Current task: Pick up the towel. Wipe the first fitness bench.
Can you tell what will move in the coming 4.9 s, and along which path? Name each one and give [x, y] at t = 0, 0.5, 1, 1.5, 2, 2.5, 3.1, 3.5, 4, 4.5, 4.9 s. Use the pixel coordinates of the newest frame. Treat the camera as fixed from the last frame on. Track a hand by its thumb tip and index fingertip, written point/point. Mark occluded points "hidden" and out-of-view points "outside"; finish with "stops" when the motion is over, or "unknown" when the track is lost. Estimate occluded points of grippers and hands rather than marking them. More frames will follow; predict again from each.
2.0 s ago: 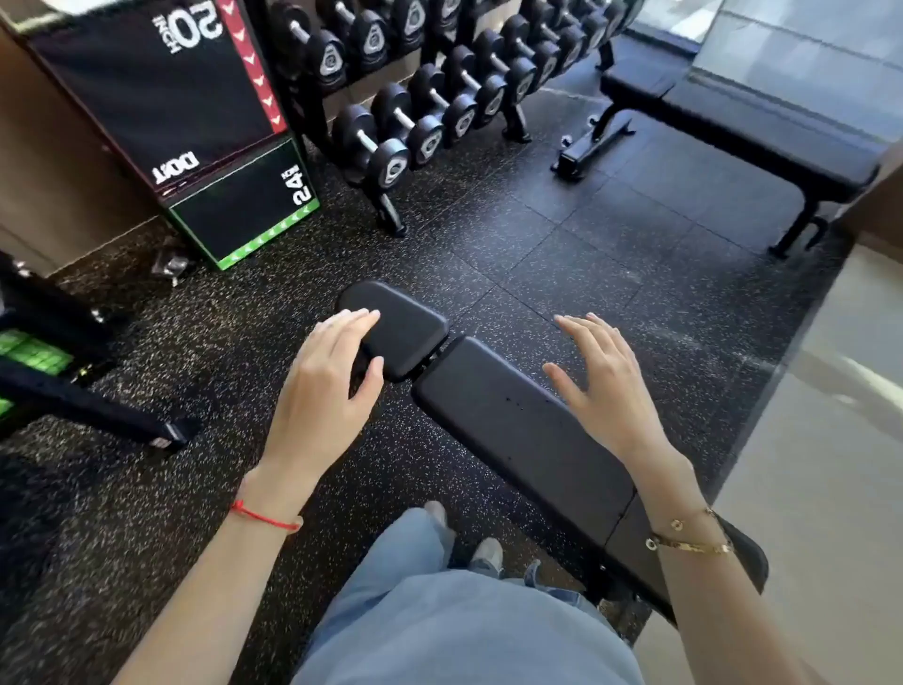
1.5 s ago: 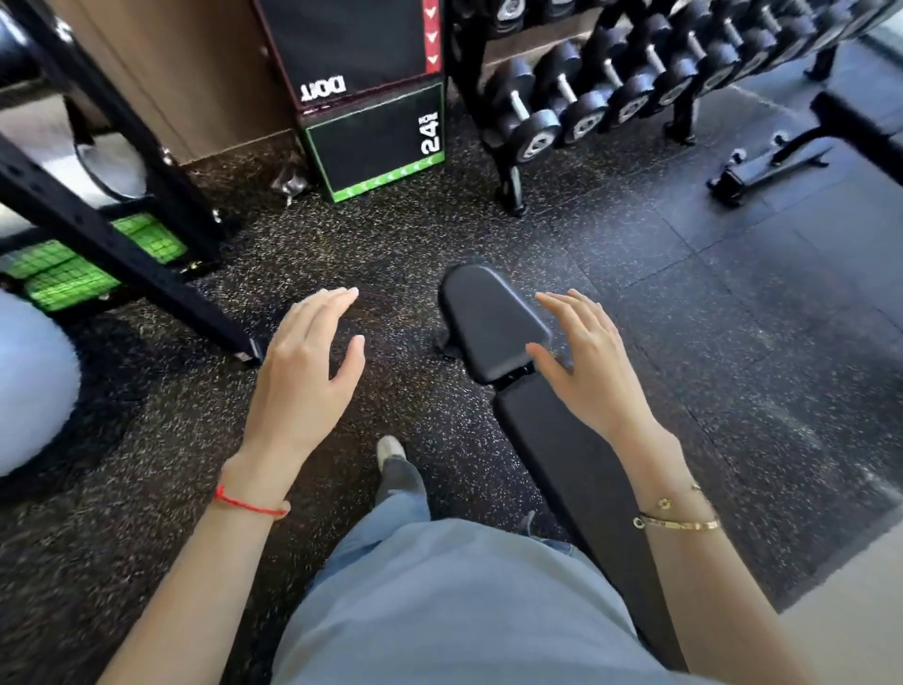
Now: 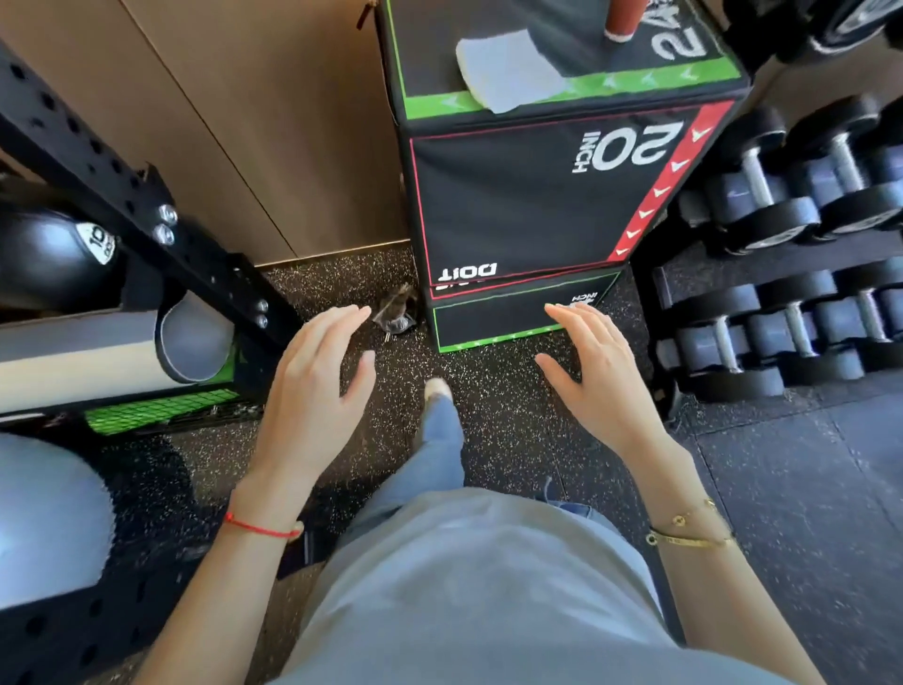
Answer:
white towel: [508, 71] [508, 71] [508, 71] [508, 83] [531, 86] [523, 181] [508, 396] outside outside outside outside
left hand: [364, 352]/[363, 309] [381, 127]/[385, 97] [425, 62]/[425, 43] [435, 73]/[432, 56] [443, 69]/[446, 50] [419, 122]/[435, 107] [427, 266]/[454, 258] [455, 503]/[489, 495] outside outside outside
right hand: [543, 357]/[555, 310] [515, 156]/[524, 122] [506, 80]/[519, 50] [489, 87]/[496, 64] [520, 83]/[521, 57] [507, 172]/[529, 148] [495, 379]/[533, 368] outside outside outside outside

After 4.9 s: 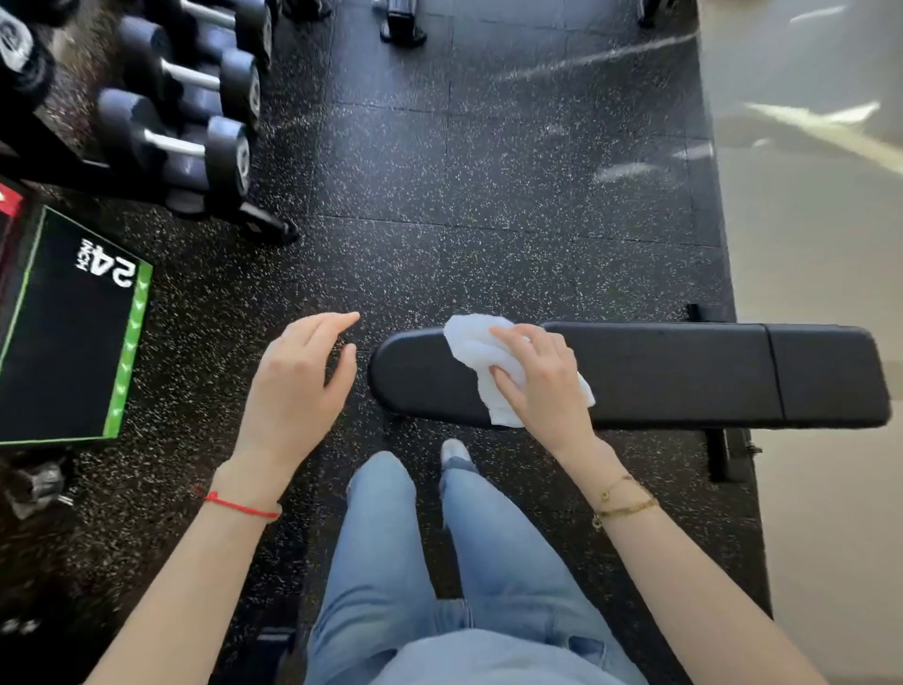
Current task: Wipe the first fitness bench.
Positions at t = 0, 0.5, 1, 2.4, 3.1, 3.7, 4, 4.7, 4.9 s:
white towel: [511, 369] [472, 369] [458, 386] [459, 395] [460, 352] [434, 333] [432, 331] [453, 327] [425, 335]
left hand: [347, 351]/[350, 316] [394, 365]/[395, 345] [397, 364]/[396, 347] [396, 364]/[393, 345] [394, 360]/[380, 342] [386, 348]/[377, 339] stops
right hand: [498, 366]/[499, 334] [462, 368]/[462, 346] [446, 392]/[443, 364] [445, 399]/[440, 372] [446, 353]/[440, 327] [419, 334]/[409, 321] [423, 335]/[407, 320] [441, 331]/[429, 315] [410, 339]/[400, 322]

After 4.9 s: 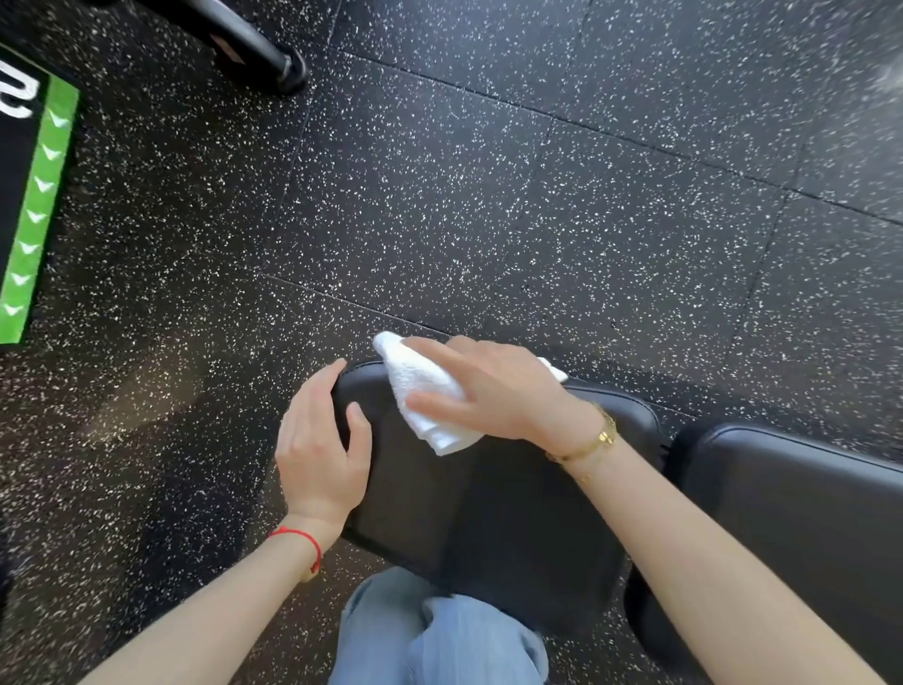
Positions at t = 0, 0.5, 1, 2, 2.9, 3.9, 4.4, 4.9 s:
white towel: [444, 391] [580, 427] [509, 450] [517, 594] [492, 602] [481, 593] [499, 580] [500, 595]
left hand: [348, 401]/[339, 363] [350, 405]/[340, 363] [350, 410]/[357, 369] [346, 464]/[374, 438] [341, 479]/[373, 440] [341, 477]/[372, 438] [343, 461]/[371, 434] [343, 463]/[372, 434]
right hand: [409, 392]/[400, 338] [548, 425]/[555, 365] [457, 454]/[456, 392] [461, 576]/[490, 552] [445, 600]/[465, 559] [440, 583]/[441, 565] [462, 558]/[459, 561] [452, 573]/[467, 562]

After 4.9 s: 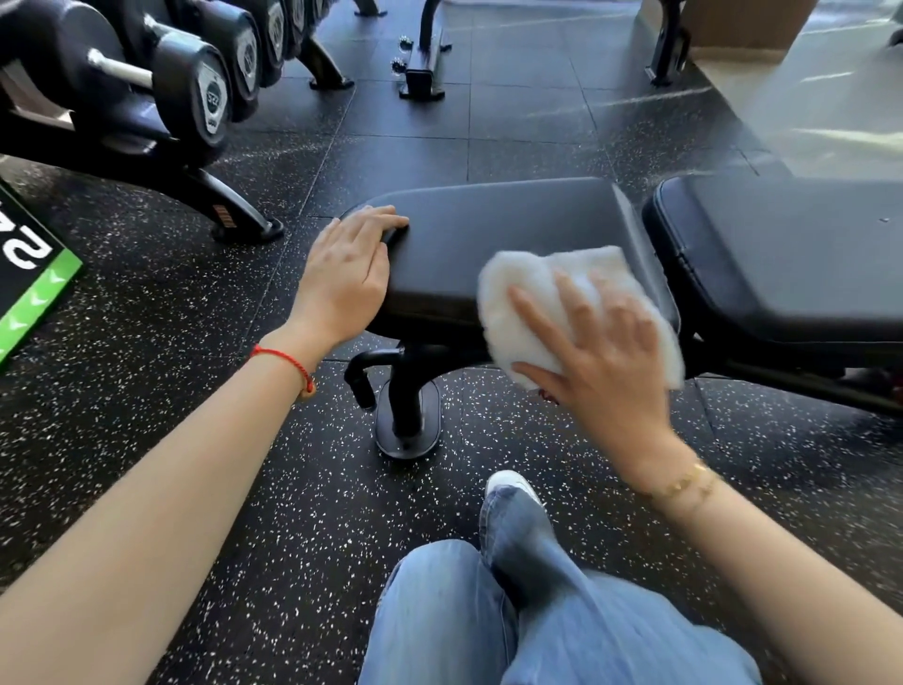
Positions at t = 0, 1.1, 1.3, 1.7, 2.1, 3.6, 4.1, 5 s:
white towel: [573, 318] [697, 279] [756, 282] [794, 268] [740, 229] [806, 222] [797, 205] outside
left hand: [376, 248]/[399, 224] [566, 248]/[558, 220] [644, 237]/[624, 203] [632, 252]/[617, 214] [630, 255]/[617, 212] [699, 259]/[687, 215] [711, 264]/[687, 226] [763, 246]/[751, 215]
right hand: [517, 351]/[525, 283] [660, 293]/[664, 250] [737, 293]/[713, 239] [761, 276]/[730, 218] [710, 234]/[687, 190] [773, 222]/[759, 178] [767, 199]/[753, 166] outside/[897, 192]

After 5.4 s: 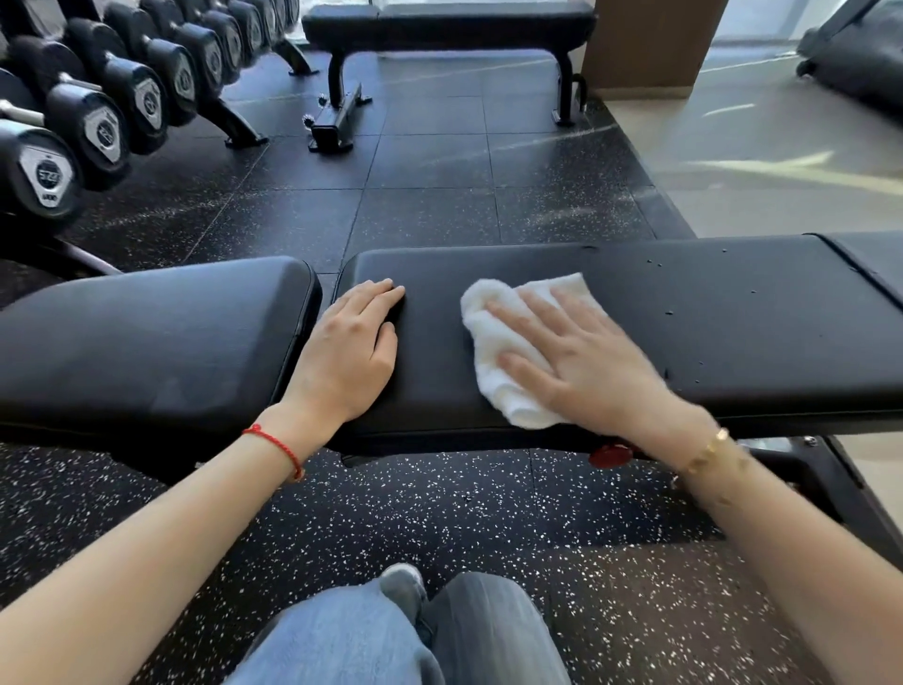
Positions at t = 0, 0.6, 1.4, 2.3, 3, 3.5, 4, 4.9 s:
white towel: [536, 347] [566, 396] [502, 409] [555, 293] [660, 329] [620, 288] [654, 272] [789, 390]
left hand: [385, 324]/[397, 287] [375, 325]/[394, 291] [368, 324]/[393, 291] [417, 308]/[417, 275] [519, 308]/[501, 272] [520, 313]/[501, 281] [517, 309]/[505, 272] [511, 309]/[500, 272]
right hand: [510, 351]/[497, 294] [523, 438]/[514, 365] [457, 447]/[461, 376] [511, 292]/[509, 263] [621, 324]/[613, 276] [583, 294]/[570, 251] [614, 276]/[599, 251] [730, 428]/[722, 359]

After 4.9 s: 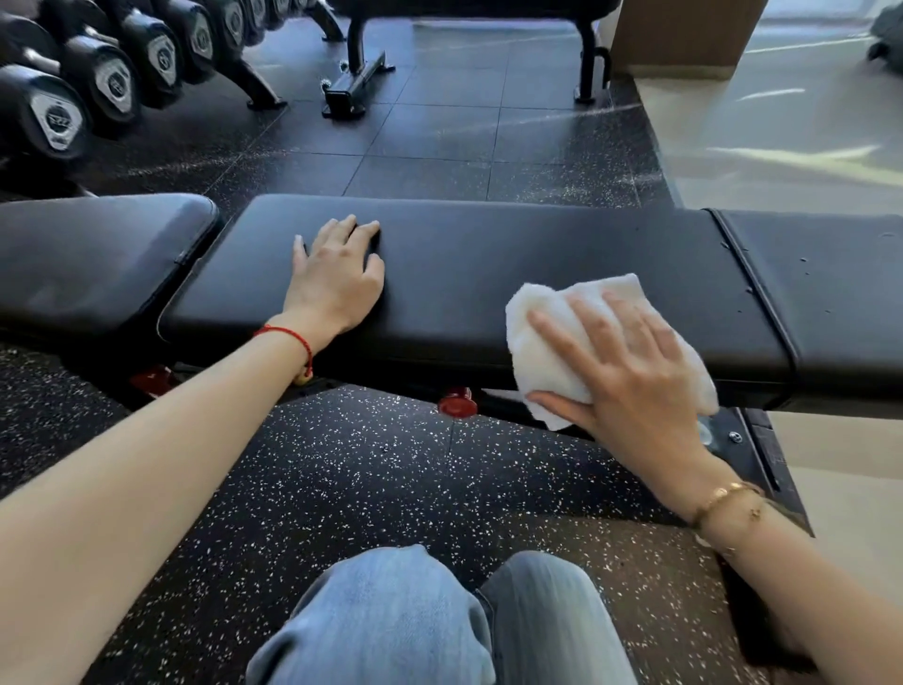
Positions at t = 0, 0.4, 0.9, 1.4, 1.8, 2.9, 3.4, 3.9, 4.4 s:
white towel: [601, 350] [547, 349] [531, 328] [667, 288] [614, 233] [660, 250] [681, 352] [700, 360] [705, 360]
left hand: [369, 254]/[371, 219] [367, 254]/[370, 220] [370, 254]/[373, 221] [469, 264]/[466, 225] stops
right hand: [539, 381]/[550, 316] [498, 384]/[505, 320] [482, 332]/[481, 280] [621, 278]/[630, 232] [573, 215]/[575, 205] [612, 246]/[621, 211] [616, 392]/[617, 309] [632, 389]/[655, 312] [631, 373]/[659, 304]

